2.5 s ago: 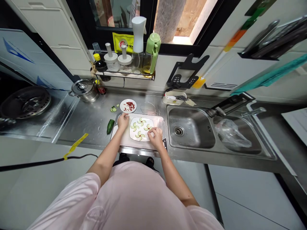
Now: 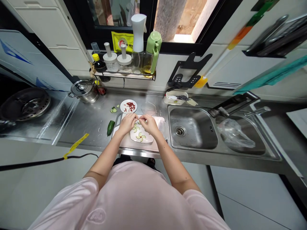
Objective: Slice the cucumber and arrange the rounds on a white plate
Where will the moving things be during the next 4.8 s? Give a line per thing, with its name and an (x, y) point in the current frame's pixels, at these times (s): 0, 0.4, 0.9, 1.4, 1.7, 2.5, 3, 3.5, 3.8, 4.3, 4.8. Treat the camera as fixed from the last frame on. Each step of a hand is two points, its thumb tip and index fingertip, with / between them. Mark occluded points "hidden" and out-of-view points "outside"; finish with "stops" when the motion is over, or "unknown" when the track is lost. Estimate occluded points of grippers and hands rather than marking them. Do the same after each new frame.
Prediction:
small red chili piece: (138, 118) (139, 119) (138, 121) (137, 121) (137, 121) (137, 127) hidden hidden hidden hidden hidden
left hand: (137, 119)/(138, 120) (137, 121)/(138, 121) (135, 121)/(136, 118) (136, 122)/(135, 118) (136, 122)/(135, 118) (130, 125)/(129, 122) (132, 126)/(131, 122) stops
right hand: (140, 120)/(140, 121) (140, 121)/(140, 122) (141, 121)/(140, 123) (139, 122)/(139, 123) (140, 123)/(139, 124) (139, 127)/(138, 128) stops

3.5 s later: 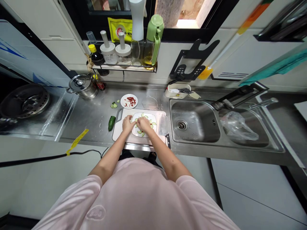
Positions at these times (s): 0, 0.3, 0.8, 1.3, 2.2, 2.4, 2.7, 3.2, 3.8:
left hand: (135, 122)/(132, 117) (135, 122)/(132, 117) (134, 122)/(132, 117) (135, 122)/(132, 117) (133, 120)/(130, 116) (132, 121)/(128, 116) (130, 124)/(127, 120) (132, 131)/(130, 127) (134, 131)/(132, 128)
right hand: (138, 122)/(138, 123) (138, 122)/(138, 122) (139, 121)/(140, 122) (138, 121)/(139, 122) (143, 118)/(143, 119) (150, 118)/(150, 118) (159, 126)/(159, 127) (154, 136)/(156, 132) (154, 135)/(155, 131)

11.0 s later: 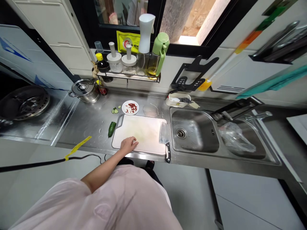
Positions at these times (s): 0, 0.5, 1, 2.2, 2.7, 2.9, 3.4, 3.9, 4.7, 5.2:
empty white square plate: hidden (227, 213) (196, 158) (154, 113) (151, 110) stops
left hand: (137, 143)/(136, 142) (137, 143)/(136, 141) (141, 139)/(141, 139) (145, 118)/(143, 115) (143, 117)/(141, 113) (144, 117)/(141, 112) (143, 118)/(141, 113) (141, 118)/(139, 114) (142, 117)/(139, 113) (137, 125)/(134, 120)

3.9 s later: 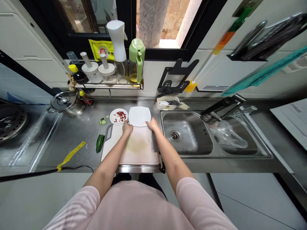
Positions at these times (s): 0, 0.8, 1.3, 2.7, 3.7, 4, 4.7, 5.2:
green cucumber piece: (100, 143) (100, 143) (100, 143) (98, 141) (122, 145) (122, 145) stops
black-handled kitchen knife: (157, 149) (157, 149) (157, 149) (157, 147) (148, 148) (141, 146) (136, 147) (132, 145)
left hand: (131, 126)/(129, 121) (131, 125)/(128, 121) (126, 134)/(123, 129) (102, 142)/(97, 138) (125, 146)/(124, 140) (125, 145)/(124, 139) (126, 144)/(127, 140) (126, 144)/(128, 140)
right hand: (146, 122)/(151, 119) (148, 121)/(152, 118) (157, 140)/(159, 140) (157, 149)/(162, 147) (149, 149)/(150, 146) (143, 150)/(144, 149) (138, 149)/(138, 148) (135, 150)/(136, 149)

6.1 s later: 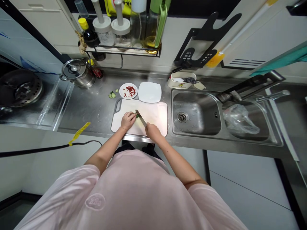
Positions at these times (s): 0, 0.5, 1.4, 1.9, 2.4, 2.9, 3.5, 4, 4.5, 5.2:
black-handled kitchen knife: (143, 121) (142, 120) (138, 114) (141, 119) (138, 114) (139, 116) (140, 119) (139, 116) (139, 118) (137, 114)
right hand: (147, 128)/(147, 127) (146, 125)/(145, 125) (142, 119)/(140, 119) (145, 124)/(144, 124) (141, 119)/(141, 119) (143, 122)/(142, 122) (144, 124)/(143, 123) (143, 122)/(141, 121) (143, 124)/(142, 123) (140, 119)/(139, 119)

